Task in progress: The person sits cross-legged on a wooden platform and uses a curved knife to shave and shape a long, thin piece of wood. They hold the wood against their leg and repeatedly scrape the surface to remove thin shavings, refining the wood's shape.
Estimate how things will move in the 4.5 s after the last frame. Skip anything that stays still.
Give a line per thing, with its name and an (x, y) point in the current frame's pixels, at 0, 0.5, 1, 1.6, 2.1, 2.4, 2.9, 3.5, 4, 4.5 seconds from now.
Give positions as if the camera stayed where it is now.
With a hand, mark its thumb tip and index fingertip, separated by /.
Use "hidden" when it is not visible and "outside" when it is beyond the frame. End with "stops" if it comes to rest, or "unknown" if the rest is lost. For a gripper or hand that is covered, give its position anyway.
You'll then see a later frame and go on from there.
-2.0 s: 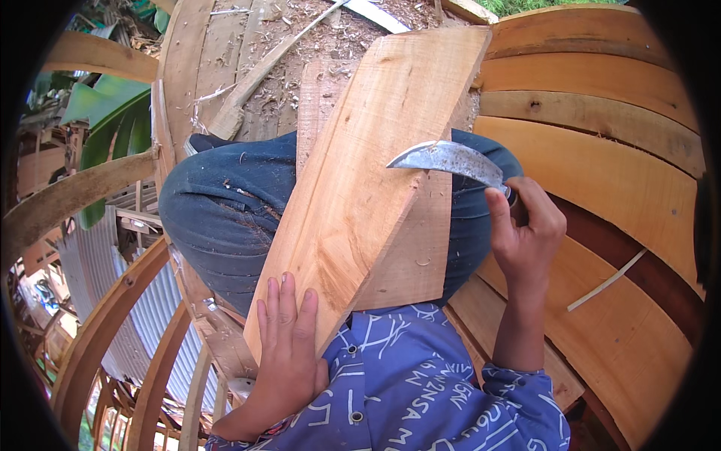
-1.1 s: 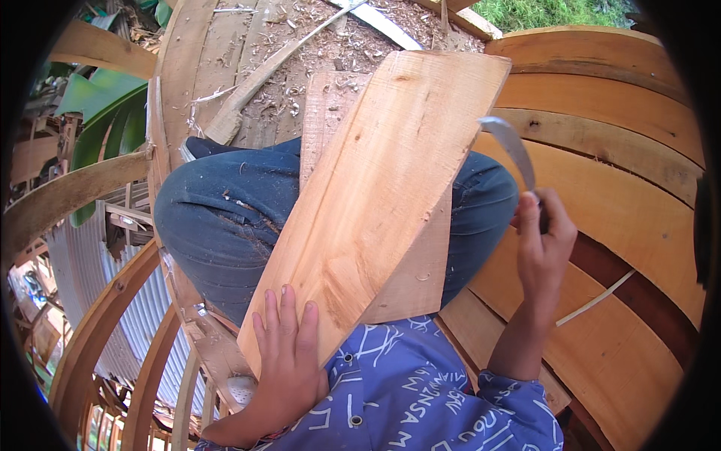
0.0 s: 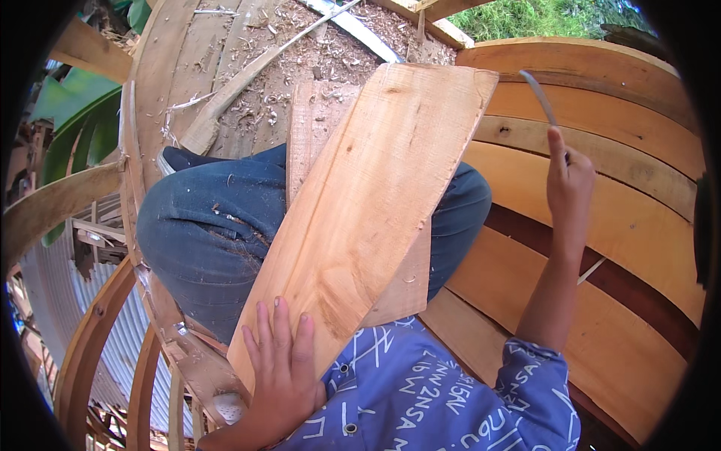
curved knife: (546, 110) (471, 123) (468, 118) (477, 137) (483, 138) (491, 137) (467, 181) (480, 158) (579, 117) (564, 122)
left hand: (309, 375)/(302, 317) (316, 377)/(301, 311) (314, 368)/(302, 305) (314, 372)/(298, 311) (318, 375)/(300, 313) stops
right hand: (547, 129)/(556, 169) (473, 139)/(511, 165) (468, 133)/(507, 158) (503, 197)/(483, 185) (512, 192)/(489, 192) (522, 191)/(496, 195) (504, 230)/(483, 229) (516, 211)/(492, 211) (570, 166)/(564, 153) (558, 160)/(554, 147)

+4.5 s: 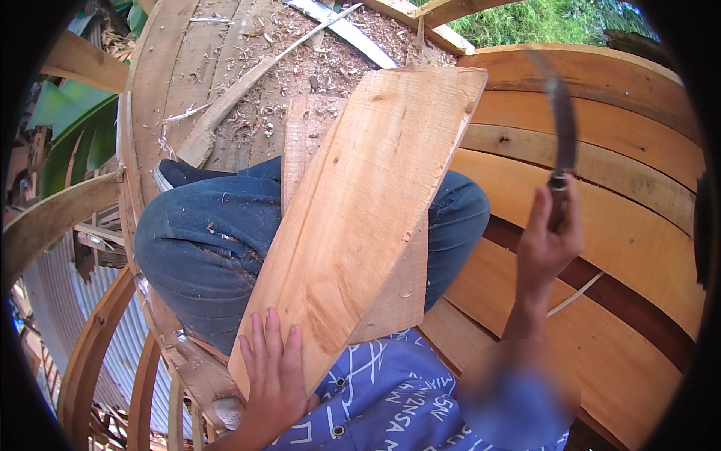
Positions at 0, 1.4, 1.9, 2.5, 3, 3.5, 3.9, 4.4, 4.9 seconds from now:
long light wooden plank: (358, 220) (357, 216) (357, 217) (355, 215) (355, 216) (355, 215) (349, 215) (344, 212) (329, 205)
curved knife: (566, 138) (466, 184) (569, 138) (566, 133) (611, 136) (612, 131) (593, 126) (606, 132) (592, 135)
left hand: (316, 389)/(293, 328) (319, 389)/(291, 328) (317, 387)/(289, 326) (319, 389)/(290, 327) (319, 389)/(291, 326) (319, 386)/(288, 324) (317, 390)/(286, 327) (312, 381)/(281, 324) (305, 385)/(279, 320)
right hand: (558, 177)/(554, 162) (496, 234)/(480, 229) (550, 193)/(540, 188) (558, 189)/(544, 182) (587, 180)/(574, 170) (587, 174)/(576, 166) (573, 158)/(572, 153) (583, 162)/(583, 157) (567, 160)/(560, 156)

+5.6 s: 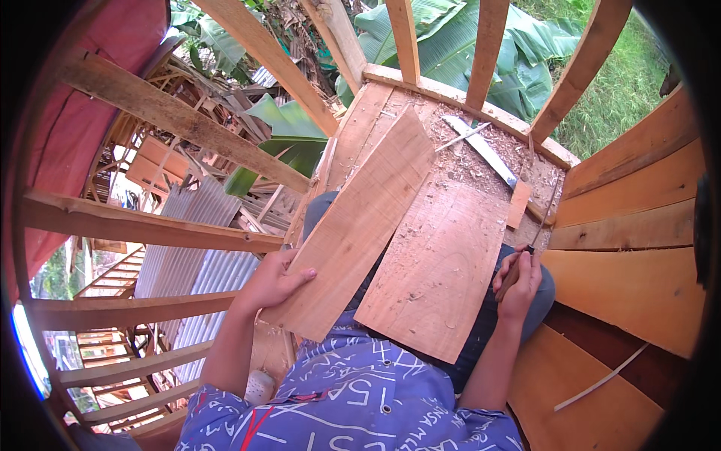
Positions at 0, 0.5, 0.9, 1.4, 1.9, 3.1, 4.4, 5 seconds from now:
long light wooden plank: (355, 223) (400, 225) (463, 180) (437, 211) (425, 209) (425, 244) (429, 251) (426, 253)
curved knife: (520, 259) (513, 240) (529, 244) (496, 264) (462, 259) (485, 249) (434, 320) (436, 314)
left hand: (314, 276)/(313, 260) (356, 275)/(360, 259) (421, 264)/(423, 233) (405, 269)/(396, 240) (396, 247)/(389, 237) (359, 334)/(361, 291) (370, 339)/(369, 300) (363, 338)/(368, 298)
right hand: (526, 253)/(517, 249) (498, 253)/(492, 259) (496, 269)/(500, 268) (448, 276)/(463, 290) (420, 280)/(434, 291) (482, 260)/(465, 272) (430, 331)/(454, 353) (431, 323)/(462, 340)

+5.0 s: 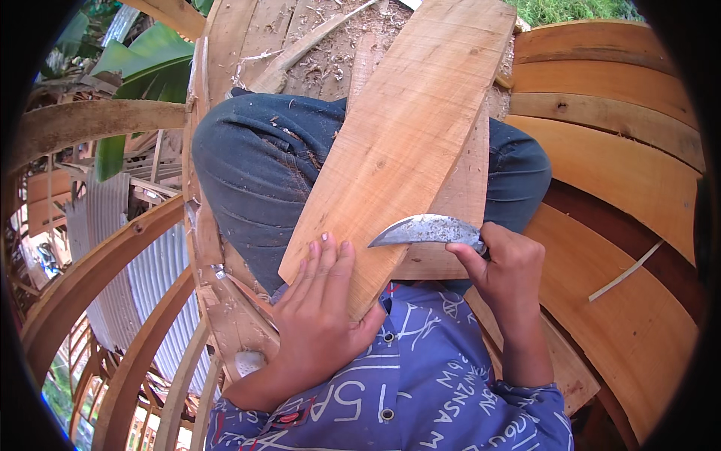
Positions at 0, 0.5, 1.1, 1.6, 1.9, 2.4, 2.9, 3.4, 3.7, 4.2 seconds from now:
curved knife: (445, 230) (553, 149) (461, 199) (511, 173) (459, 192) (576, 124) (468, 172) (475, 184) (473, 160) (534, 93)
right hand: (446, 245)/(491, 256) (553, 164)/(562, 201) (462, 217)/(505, 230) (511, 192)/(535, 219) (460, 210)/(504, 224) (569, 142)/(577, 180) (470, 187)/(512, 204) (488, 189)/(525, 216) (473, 175)/(518, 194) (535, 111)/(549, 148)

